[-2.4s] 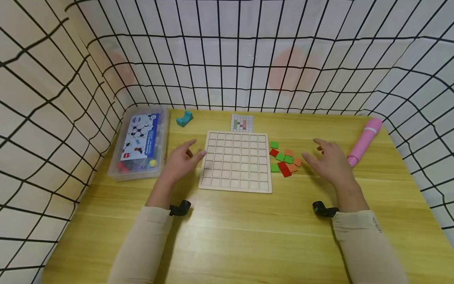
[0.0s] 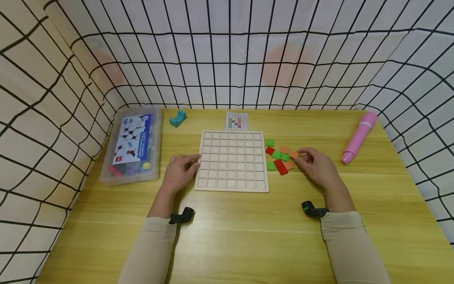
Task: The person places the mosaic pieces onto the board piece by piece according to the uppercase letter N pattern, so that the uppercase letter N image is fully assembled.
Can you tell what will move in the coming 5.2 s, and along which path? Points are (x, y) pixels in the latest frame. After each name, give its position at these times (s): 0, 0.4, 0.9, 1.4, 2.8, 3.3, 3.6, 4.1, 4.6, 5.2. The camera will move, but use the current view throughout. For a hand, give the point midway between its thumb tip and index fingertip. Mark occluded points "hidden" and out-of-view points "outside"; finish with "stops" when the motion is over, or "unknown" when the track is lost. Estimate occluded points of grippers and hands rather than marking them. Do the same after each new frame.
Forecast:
orange square tile: (294, 155) (282, 150) (261, 148) (245, 151) (240, 150) stops
right hand: (298, 155) (286, 151) (265, 149) (249, 150) (245, 148) (256, 150) (270, 155) (289, 160) (291, 164) (295, 160)

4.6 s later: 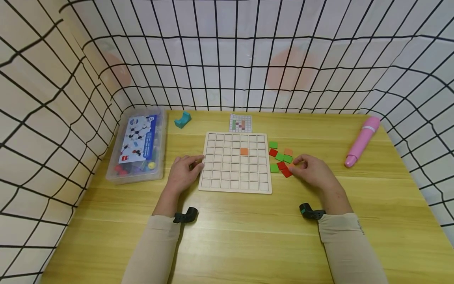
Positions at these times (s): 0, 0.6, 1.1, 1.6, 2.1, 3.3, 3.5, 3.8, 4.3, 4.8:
orange square tile: (291, 167) (295, 165) (295, 165) (295, 165) (296, 163) (263, 160) (256, 161) (250, 161) (245, 159) (244, 159)
right hand: (294, 166) (298, 162) (299, 165) (299, 165) (299, 163) (266, 161) (260, 162) (254, 161) (249, 159) (249, 159)

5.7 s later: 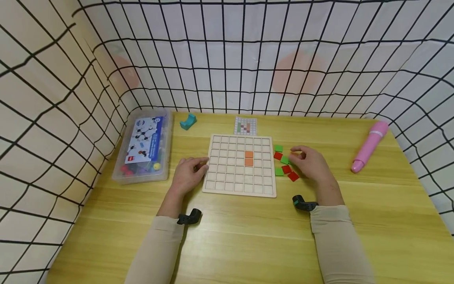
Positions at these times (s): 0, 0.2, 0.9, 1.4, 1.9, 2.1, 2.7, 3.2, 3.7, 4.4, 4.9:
orange square tile: (294, 155) (294, 155) (294, 156) (293, 155) (293, 154) (293, 155) (291, 152) (278, 153) (264, 158) (250, 168) (248, 170)
right hand: (292, 153) (295, 154) (296, 156) (297, 155) (297, 156) (297, 156) (294, 152) (282, 154) (268, 160) (253, 169) (252, 170)

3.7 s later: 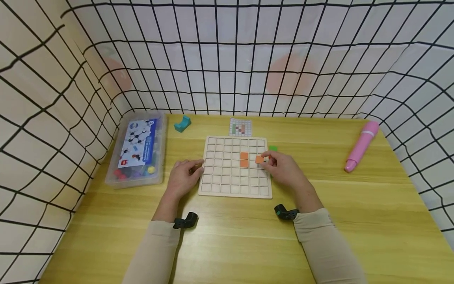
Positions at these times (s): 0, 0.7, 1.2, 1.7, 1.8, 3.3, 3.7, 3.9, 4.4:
orange square tile: (260, 159) (245, 169) stops
right hand: (263, 161) (249, 170) (247, 172) (248, 171) (248, 171) (292, 179) stops

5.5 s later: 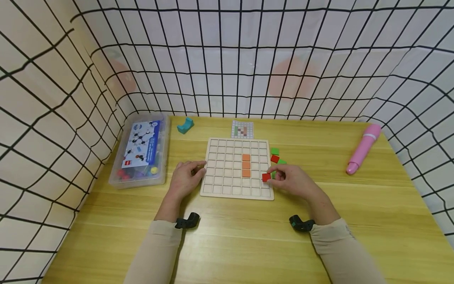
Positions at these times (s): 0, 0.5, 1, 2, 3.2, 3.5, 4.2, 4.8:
red square tile: (266, 177) (249, 181) stops
red square tile: (283, 174) (283, 174) (283, 174) (283, 174) (284, 175) (283, 170) (257, 171) (241, 173)
right hand: (271, 179) (254, 183) (251, 182) (283, 175) (288, 176) (287, 172) (261, 174) (245, 175)

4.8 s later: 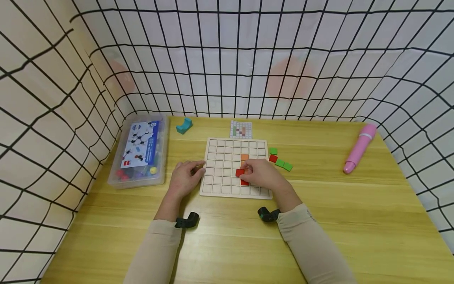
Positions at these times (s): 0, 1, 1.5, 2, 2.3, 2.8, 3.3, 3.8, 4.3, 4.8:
red square tile: (273, 159) (273, 158) (273, 158) (273, 158) (274, 158) (273, 159) (272, 159) (262, 164) (250, 166) (238, 167)
right hand: (244, 174) (252, 164) (274, 159) (277, 159) (277, 160) (278, 160) (276, 161) (265, 165) (254, 168) (242, 168)

